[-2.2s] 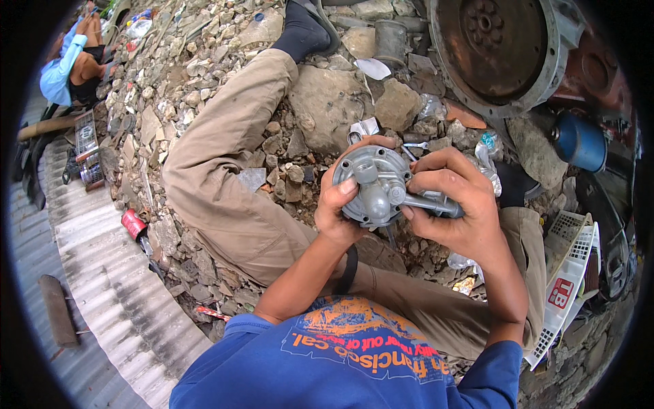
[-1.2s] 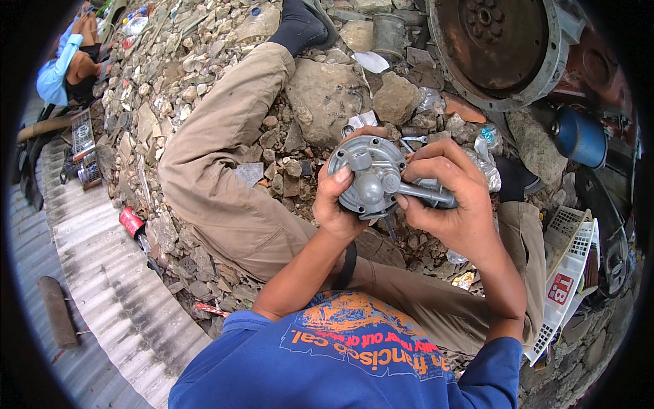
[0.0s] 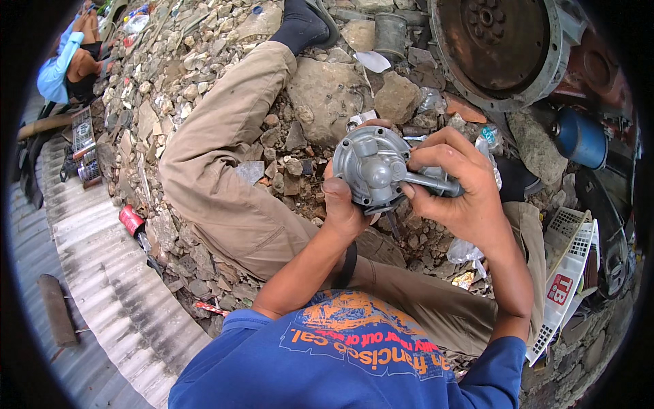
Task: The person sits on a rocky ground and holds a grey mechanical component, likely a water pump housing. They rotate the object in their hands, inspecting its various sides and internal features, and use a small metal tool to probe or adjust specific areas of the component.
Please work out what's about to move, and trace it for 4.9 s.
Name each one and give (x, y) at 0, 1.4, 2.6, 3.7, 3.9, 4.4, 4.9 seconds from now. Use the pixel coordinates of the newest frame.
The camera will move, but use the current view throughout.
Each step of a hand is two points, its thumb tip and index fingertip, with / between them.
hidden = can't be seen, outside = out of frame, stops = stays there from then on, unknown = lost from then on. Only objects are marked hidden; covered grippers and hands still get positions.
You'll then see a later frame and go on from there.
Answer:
grey metal pump housing: (383, 171) (394, 173) (391, 182) (381, 170) (375, 171) (365, 177) (356, 173)
left hand: (306, 189)/(381, 125) (307, 135)/(396, 126) (361, 186)/(393, 131) (335, 150)/(377, 122) (333, 153)/(372, 122) (324, 152)/(362, 121) (321, 147)/(355, 120)
right hand: (412, 188)/(415, 162) (424, 193)/(426, 164) (424, 212)/(425, 180) (409, 180)/(413, 160) (404, 182)/(408, 163) (401, 179)/(384, 150) (373, 207)/(355, 158)

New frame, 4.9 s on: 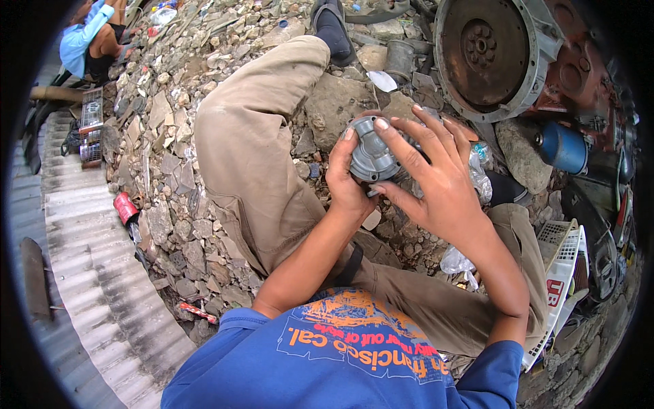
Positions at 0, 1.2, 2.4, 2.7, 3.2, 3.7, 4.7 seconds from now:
grey metal pump housing: (376, 153) (379, 170) (382, 160) (384, 160) (382, 159) (384, 160) (382, 166)
left hand: (347, 132)/(375, 115) (368, 165)/(384, 122) (374, 149)/(388, 126) (377, 150)/(394, 128) (379, 154)/(389, 124) (379, 159)/(390, 129) (366, 172)/(390, 132)
right hand: (390, 182)/(383, 132) (408, 199)/(389, 171) (404, 183)/(391, 161) (405, 184)/(393, 164) (405, 183)/(394, 160) (407, 186)/(395, 165) (406, 208)/(389, 185)

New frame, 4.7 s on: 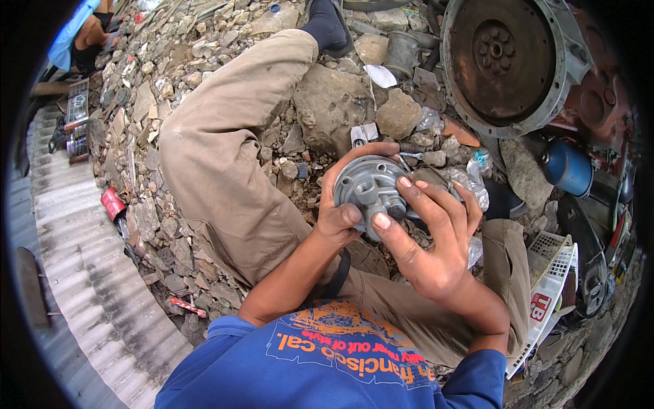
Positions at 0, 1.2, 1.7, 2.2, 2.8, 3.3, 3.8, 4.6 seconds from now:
grey metal pump housing: (374, 194) (375, 188) (372, 187) (366, 175) (356, 155) (303, 156) (285, 137) (295, 139)
left hand: (354, 213)/(386, 147) (368, 198)/(385, 143) (362, 183)/(384, 143) (341, 155)/(366, 130) (317, 144)/(339, 112) (268, 139)/(285, 126) (245, 129)/(264, 115) (253, 132)/(273, 117)
right hand: (397, 238)/(380, 220) (385, 229)/(383, 193) (385, 222)/(387, 184) (405, 206)/(404, 155) (441, 168)/(442, 158) (384, 181)/(387, 174) (360, 136)/(361, 129) (349, 122)/(355, 119)

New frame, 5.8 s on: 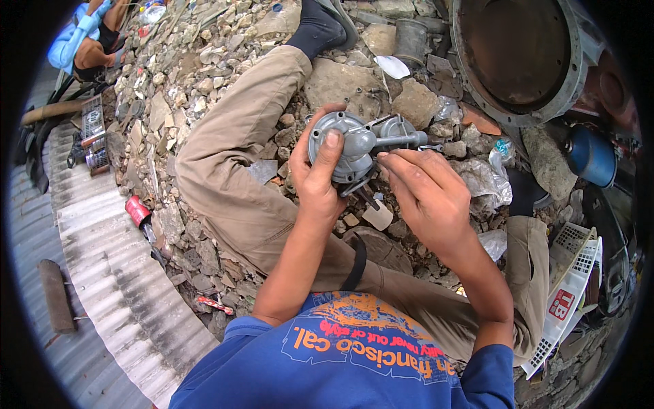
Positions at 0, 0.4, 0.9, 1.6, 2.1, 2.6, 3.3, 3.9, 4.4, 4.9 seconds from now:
grey metal pump housing: (358, 147) (358, 149) (366, 150) (373, 152) (376, 155) (388, 157) (388, 160) (380, 154) (353, 145) (352, 143)
left hand: (333, 130)/(339, 107) (337, 126)/(348, 106) (344, 128)/(357, 108) (346, 127)/(365, 111) (349, 131)/(368, 115) (344, 129)/(371, 117) (344, 131)/(373, 118) (326, 132)/(355, 117) (318, 134)/(338, 126) (319, 128)/(338, 127)
right hand: (397, 179)/(390, 156) (401, 177)/(390, 157) (402, 173)/(404, 160) (410, 179)/(409, 165) (406, 184)/(411, 169) (420, 180)/(433, 136) (412, 188)/(421, 139) (436, 167)/(454, 125) (424, 197)/(437, 194) (443, 165)/(447, 157)

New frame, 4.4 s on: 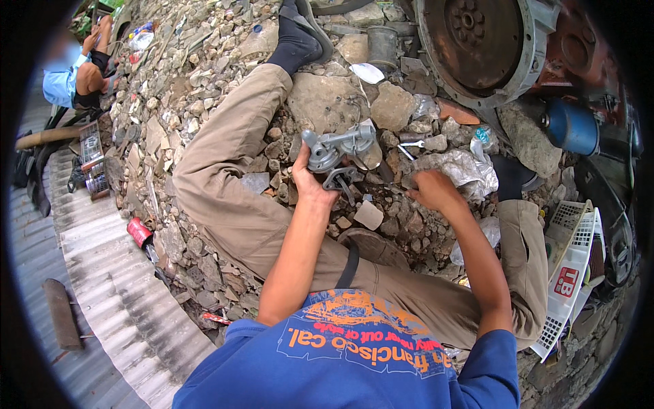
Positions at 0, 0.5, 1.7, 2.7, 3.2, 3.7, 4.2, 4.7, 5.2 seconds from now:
grey metal pump housing: (335, 149) (334, 149) (333, 149) (345, 158) (350, 165) (351, 178) (350, 176) (351, 173) (359, 170)
small metal screw: hidden hidden hidden (403, 150) hidden hidden hidden hidden (433, 138)
left hand: (302, 143)/(320, 134) (302, 137)/(320, 134) (303, 136)/(319, 134) (304, 145)/(326, 131) (312, 150)/(335, 133) (314, 172)/(346, 138) (319, 174)/(346, 137) (330, 160)/(349, 137) (315, 155)/(343, 136)
right hand: (411, 193)/(424, 189) (425, 159)/(428, 151) (398, 187)/(401, 181) (409, 143)/(404, 140) (362, 195)/(380, 137) (367, 200)/(379, 173) (374, 199)/(372, 193) (377, 190)/(377, 181) (442, 144)/(436, 131)

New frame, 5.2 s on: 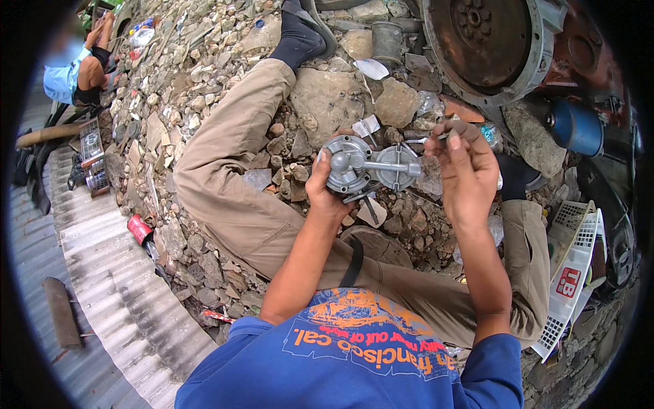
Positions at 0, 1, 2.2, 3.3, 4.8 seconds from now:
grey metal pump housing: (366, 167) (367, 175) (382, 180) (383, 178) (389, 169)
left hand: (321, 151)/(349, 132) (329, 166)/(362, 136) (346, 180)/(383, 143) (348, 178)/(374, 137) (365, 177)/(380, 128)
right hand: (451, 142)/(446, 128) (401, 200)/(395, 154) (414, 205)/(411, 156) (416, 201)/(409, 152) (425, 149)/(422, 134)

